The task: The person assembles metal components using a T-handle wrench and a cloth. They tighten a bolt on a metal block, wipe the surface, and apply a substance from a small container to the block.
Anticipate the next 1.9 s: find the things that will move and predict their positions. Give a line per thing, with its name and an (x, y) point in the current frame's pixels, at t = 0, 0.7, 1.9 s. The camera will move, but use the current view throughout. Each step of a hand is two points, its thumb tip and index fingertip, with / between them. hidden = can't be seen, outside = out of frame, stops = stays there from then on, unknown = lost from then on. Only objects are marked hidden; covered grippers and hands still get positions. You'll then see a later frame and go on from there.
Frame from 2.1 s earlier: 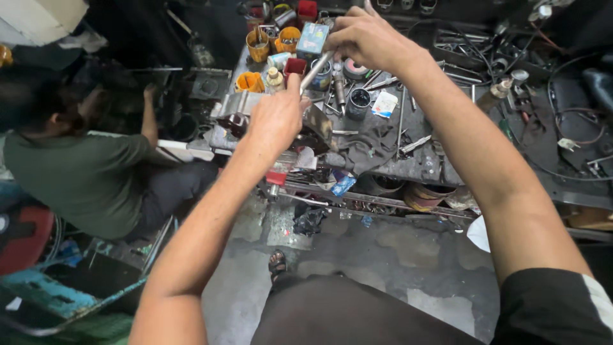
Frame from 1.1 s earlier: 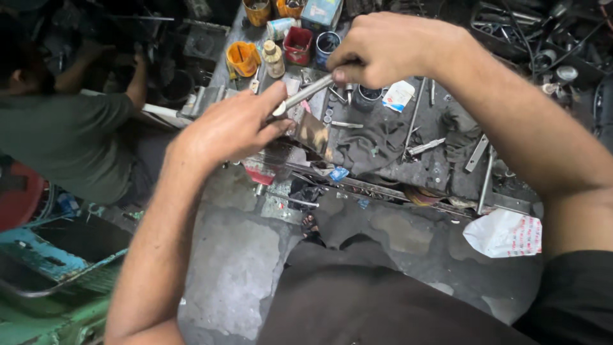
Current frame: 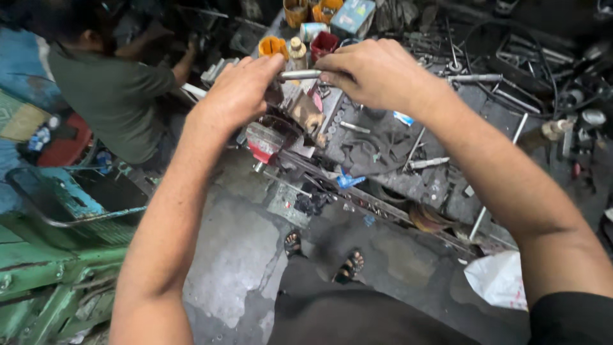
left hand: (261, 97)/(278, 71) (267, 103)/(277, 76) (211, 7)/(210, 18)
right hand: (327, 82)/(322, 69) (323, 95)/(321, 79) (309, 86)/(355, 82)

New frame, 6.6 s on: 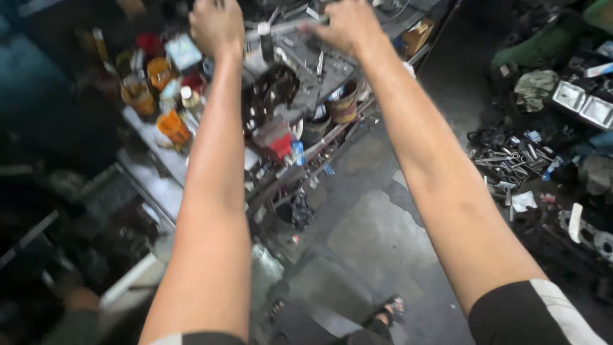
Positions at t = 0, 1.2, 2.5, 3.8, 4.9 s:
steel T-handle wrench: (265, 32) hidden (303, 16) stops
dark grey cloth: hidden (309, 79) outside (286, 62) (302, 86)
left hand: outside (302, 4)/(294, 2) (317, 10)/outside (328, 67)/(323, 65) (326, 66)/(311, 66)
right hand: (287, 25)/(323, 14) (451, 196)/(449, 200) (345, 17)/(334, 6) (296, 35)/(278, 44) (302, 33)/(291, 42)

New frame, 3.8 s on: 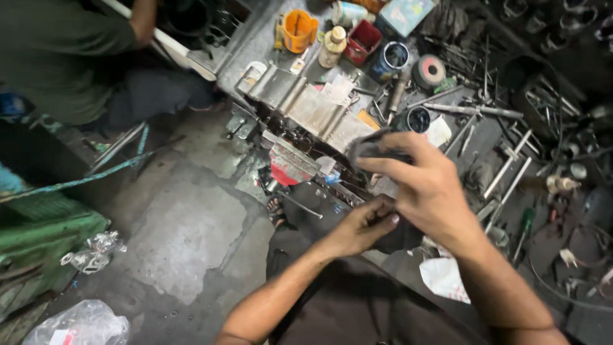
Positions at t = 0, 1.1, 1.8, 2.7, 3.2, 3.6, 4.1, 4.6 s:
dark grey cloth: (381, 163) (346, 193) (358, 206) (436, 210) (379, 154) (350, 149) (359, 192) (439, 202)
left hand: (395, 221)/(398, 212) (397, 218)/(395, 195) (359, 233)/(351, 203) (341, 234)/(348, 221) (347, 229)/(350, 220) (352, 224)/(353, 218) (333, 220)/(340, 215) (469, 244)/(466, 220)
right hand: (400, 178)/(368, 156) (390, 192)/(362, 180) (386, 218)/(383, 209) (434, 224)/(428, 209) (398, 169)/(375, 160) (390, 178)/(369, 158) (380, 228)/(385, 203) (462, 205)/(451, 193)

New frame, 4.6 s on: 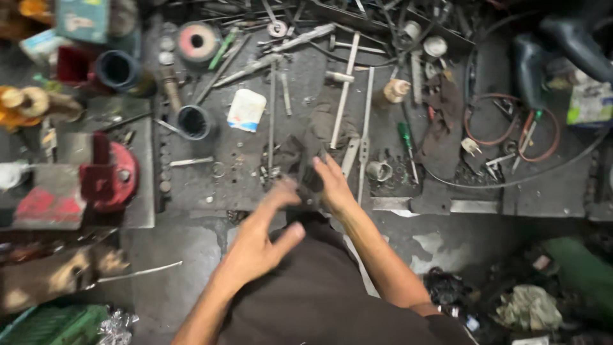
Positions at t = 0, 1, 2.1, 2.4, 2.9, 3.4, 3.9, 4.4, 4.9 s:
dark grey cloth: (299, 168) (298, 160) (317, 184) (263, 197) (239, 176) stops
olive-grey rag: (330, 117) (330, 117) (330, 117) (330, 117) (330, 117) (330, 117) (337, 116) (347, 176) (193, 319)
green-handled screwdriver: (408, 146) (408, 146) (408, 146) (408, 146) (410, 127) (560, 158) (385, 165) hidden hidden
left hand: (294, 229)/(291, 198) (277, 230)/(276, 162) (265, 245)/(301, 219) (256, 208)/(252, 182) (236, 208)/(234, 189) (255, 209)/(255, 192) (340, 120)/(337, 107) (360, 200)/(348, 150) (219, 313)/(207, 292)
right hand: (307, 167)/(299, 155) (294, 165)/(298, 148) (330, 168)/(324, 159) (272, 188)/(263, 178) (404, 131)/(416, 124) (551, 164)/(565, 152) (381, 162)/(385, 153) (380, 137)/(386, 118) (168, 170)/(167, 174)

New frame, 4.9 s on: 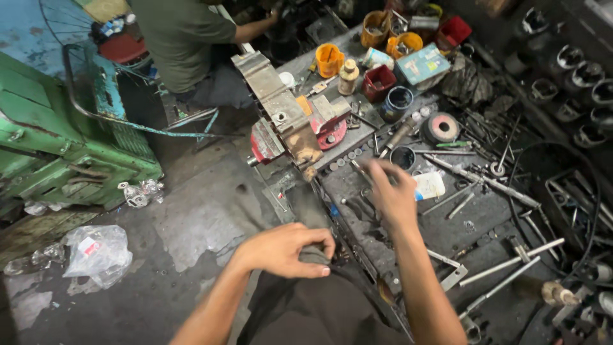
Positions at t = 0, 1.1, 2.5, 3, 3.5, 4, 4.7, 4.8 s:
olive-grey rag: (316, 259) (297, 244) (365, 226) (376, 227) (356, 194) (361, 151) (319, 116) (320, 117)
green-handled screwdriver: hidden (499, 222) (410, 210) (415, 201) (428, 193) (384, 183) (358, 110) (354, 109)
small tan rectangular block: (304, 105) (458, 213) (470, 228) stops
left hand: (327, 275)/(328, 256) (308, 256)/(316, 247) (350, 214)/(355, 210) (361, 216)/(364, 213) (363, 184)/(359, 173) (360, 158)/(353, 148) (365, 155)/(334, 123) (366, 154)/(334, 122)
right hand: (374, 173)/(365, 173) (477, 219)/(468, 226) (390, 230)/(392, 228) (400, 220)/(396, 220) (418, 206)/(421, 189) (384, 196)/(380, 180) (374, 121)/(364, 114) (372, 120)/(363, 113)

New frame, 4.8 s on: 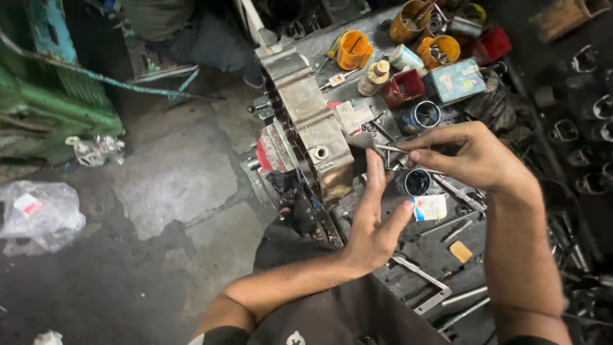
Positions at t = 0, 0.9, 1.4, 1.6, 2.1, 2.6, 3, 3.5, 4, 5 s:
olive-grey rag: (361, 150) (366, 169) (367, 165) (368, 164) (369, 160) (397, 216) (375, 222) (380, 219) (365, 150) (364, 158)
green-handled screwdriver: (404, 150) (389, 142) (376, 113) (380, 112) (419, 161) (456, 205) (410, 247) (429, 241) (410, 188) (386, 155)
left hand: (406, 203)/(370, 152) (381, 182)/(372, 160) (344, 194)/(333, 185) (332, 192)/(313, 187) (346, 193)/(355, 181) (377, 222)/(376, 210) (396, 225)/(398, 204) (397, 219)/(396, 205) (375, 187)/(392, 181) (389, 182)/(395, 171)
right hand: (414, 158)/(403, 145) (396, 153)/(383, 142) (392, 107)/(375, 104) (394, 105)/(381, 104) (431, 163)/(426, 157) (465, 217)/(459, 203) (416, 254)/(411, 240) (429, 253)/(431, 239) (417, 196)/(418, 195) (396, 156)/(386, 149)

